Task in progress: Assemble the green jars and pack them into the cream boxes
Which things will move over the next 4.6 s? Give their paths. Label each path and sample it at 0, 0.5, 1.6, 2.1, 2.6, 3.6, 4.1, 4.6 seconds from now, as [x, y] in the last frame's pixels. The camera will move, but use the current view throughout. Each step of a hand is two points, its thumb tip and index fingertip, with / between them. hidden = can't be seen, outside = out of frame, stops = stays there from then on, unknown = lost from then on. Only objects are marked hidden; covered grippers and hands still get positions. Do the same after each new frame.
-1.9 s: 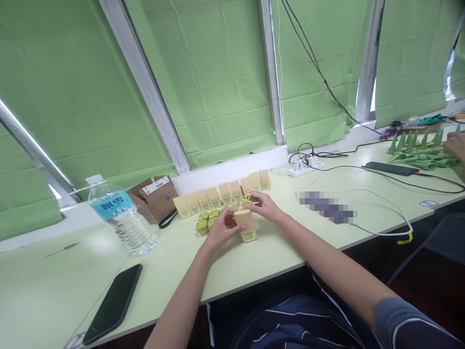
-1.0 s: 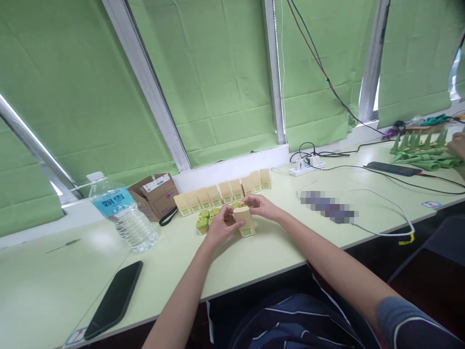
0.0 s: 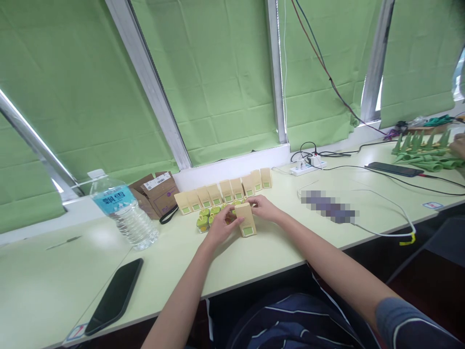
cream box with green label: [246, 220] [245, 221] [245, 223] [246, 224] [246, 225] [246, 225] [265, 203] [269, 196]
left hand: [244, 218]/[241, 210] [240, 214]/[242, 214] [235, 210]/[238, 213] [236, 211]/[237, 217] [237, 212]/[237, 215] [234, 212]/[236, 215] [234, 214]/[236, 217] [235, 215]/[236, 219]
right hand: [244, 209]/[242, 212] [245, 210]/[240, 210] [245, 200]/[244, 207] [243, 207]/[247, 212] [243, 209]/[246, 214] [244, 228]/[237, 213] [265, 205]/[260, 194] [269, 192]/[262, 186]

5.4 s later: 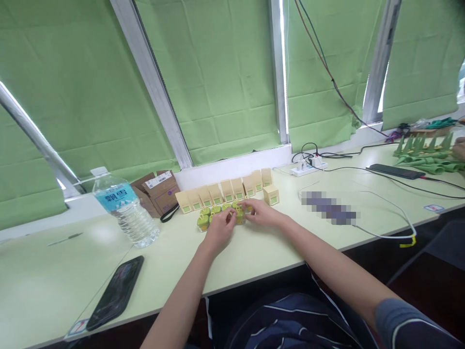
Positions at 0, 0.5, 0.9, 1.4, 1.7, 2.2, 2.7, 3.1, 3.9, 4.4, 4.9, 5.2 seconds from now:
cream box with green label: [184, 203] [184, 203] [184, 203] [184, 203] [185, 204] [185, 204] [180, 207] [195, 192] [246, 224] stops
small green lidded jar: [240, 214] [242, 214] [244, 215] [243, 218] [243, 217] [243, 218] [242, 218] [244, 217] [252, 200] [249, 201] stops
left hand: [236, 215]/[238, 218] [235, 215]/[237, 218] [227, 209]/[230, 210] [180, 200]/[168, 192] [181, 198]/[167, 199] [183, 202]/[177, 200] [172, 201]/[172, 201] [182, 184]/[180, 184] [237, 215]/[238, 215] stops
right hand: [246, 217]/[237, 205] [241, 225]/[238, 215] [244, 224]/[239, 209] [243, 225]/[239, 215] [243, 225]/[239, 215] [242, 225]/[239, 215] [243, 225]/[238, 214] [243, 226]/[240, 212] [242, 204]/[244, 197] [244, 203]/[244, 196] [248, 195]/[247, 191] [243, 202]/[244, 193]

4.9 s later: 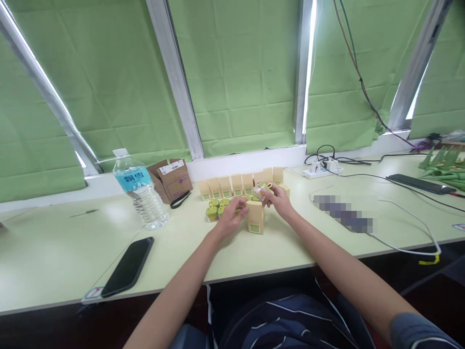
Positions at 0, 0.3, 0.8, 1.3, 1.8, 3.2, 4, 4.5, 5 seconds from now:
small green lidded jar: [263, 192] [260, 194] [259, 197] [256, 198] hidden hidden hidden hidden hidden
right hand: [261, 189]/[259, 186] [255, 196]/[256, 188] [258, 203]/[253, 192] [255, 206]/[248, 197] [255, 202]/[249, 198] [255, 200]/[253, 205] [254, 204]/[250, 202] [253, 209]/[249, 206] [257, 194]/[254, 201]

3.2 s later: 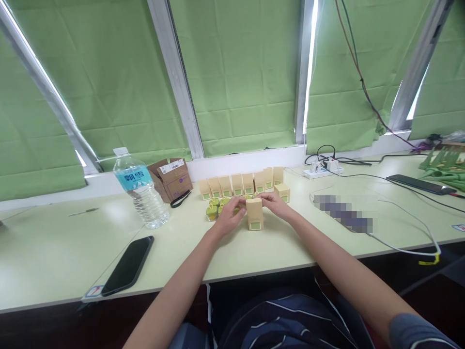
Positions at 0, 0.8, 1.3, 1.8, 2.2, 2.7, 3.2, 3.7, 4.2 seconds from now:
cream box with green label: [255, 214] [255, 213] [255, 214] [255, 215] [255, 216] [255, 217] [255, 218] [258, 217] [269, 209]
right hand: [255, 199]/[253, 205] [254, 204]/[250, 202] [253, 209]/[249, 206] [257, 194]/[254, 200] [254, 201]/[255, 205] [253, 202]/[254, 205] [253, 204]/[258, 213] [251, 211]/[249, 205] [261, 203]/[263, 201]

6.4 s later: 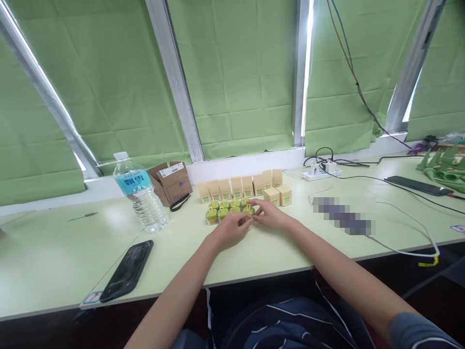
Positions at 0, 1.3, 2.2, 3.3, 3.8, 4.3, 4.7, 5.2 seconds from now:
cream box with green label: [203, 193] [204, 196] [240, 206] [252, 221] [255, 220] stops
small green lidded jar: [248, 210] [248, 213] [254, 209] [255, 201] [254, 199] stops
left hand: [252, 222]/[252, 226] [200, 192]/[199, 192] [237, 202]/[232, 203] [249, 220]/[253, 213] [251, 221]/[250, 211] [251, 222]/[249, 214] [250, 219]/[247, 210] [250, 218]/[249, 209]
right hand: [251, 218]/[246, 204] [249, 221]/[250, 208] [251, 220]/[253, 206] [254, 208]/[255, 196] [255, 207]/[253, 195] [255, 207]/[251, 193] [256, 204]/[252, 192] [259, 202]/[254, 192]

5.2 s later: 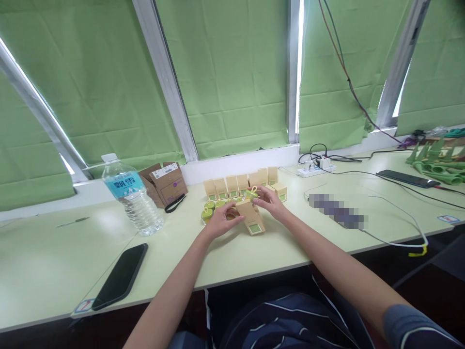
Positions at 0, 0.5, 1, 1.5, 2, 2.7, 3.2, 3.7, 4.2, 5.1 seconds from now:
left hand: [245, 217]/[244, 208] [246, 218]/[246, 211] [245, 218]/[245, 212] [245, 217]/[243, 211] [245, 217]/[243, 211] [244, 215]/[242, 208] [244, 215]/[245, 208] [243, 213]/[243, 209] [242, 214]/[242, 214] [237, 204]/[239, 203]
right hand: [254, 201]/[249, 191] [254, 196]/[249, 187] [252, 202]/[247, 195] [252, 198]/[249, 200] [250, 205]/[252, 206] [252, 210]/[250, 211] [252, 211]/[248, 208] [250, 213]/[244, 210] [251, 196]/[243, 207] [249, 200]/[250, 206]

